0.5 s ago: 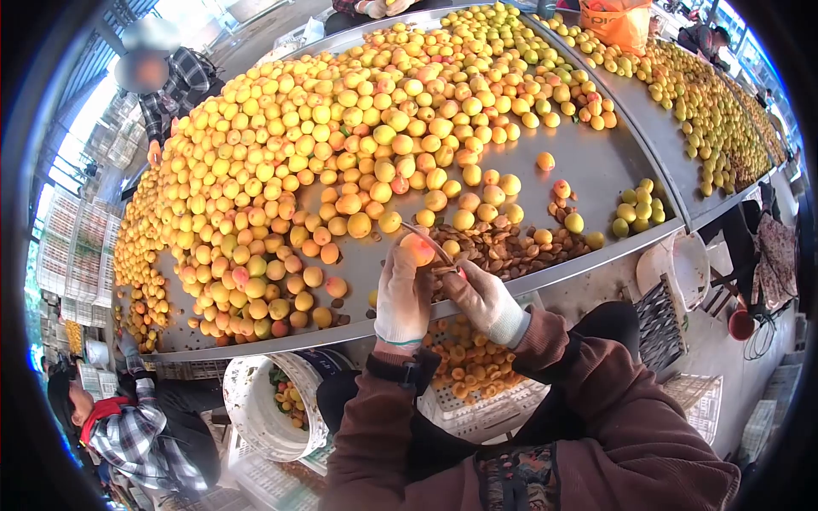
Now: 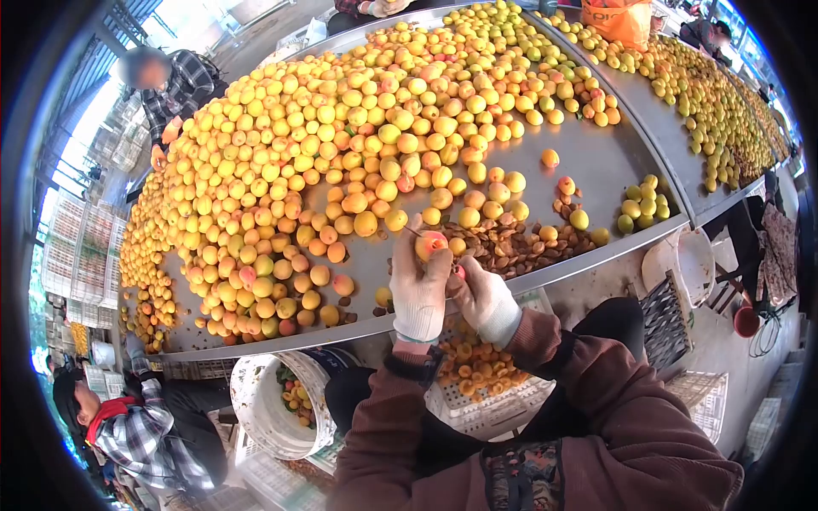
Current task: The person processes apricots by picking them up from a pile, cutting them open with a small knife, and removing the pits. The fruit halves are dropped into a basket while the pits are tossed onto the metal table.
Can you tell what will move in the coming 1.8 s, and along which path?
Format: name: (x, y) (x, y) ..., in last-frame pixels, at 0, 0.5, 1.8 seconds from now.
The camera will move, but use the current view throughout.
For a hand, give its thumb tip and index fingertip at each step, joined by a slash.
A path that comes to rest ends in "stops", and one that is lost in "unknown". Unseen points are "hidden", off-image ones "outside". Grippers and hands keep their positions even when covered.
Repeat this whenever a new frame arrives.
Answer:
orange-red apricot: (431, 245) (413, 248) (448, 272)
small curved knife with red handle: (445, 258) (438, 266) (477, 219)
left hand: (423, 244)/(426, 226) (385, 245)/(422, 239) (445, 254)/(450, 245)
right hand: (449, 278)/(457, 273) (451, 285)/(464, 272) (469, 256)/(458, 239)

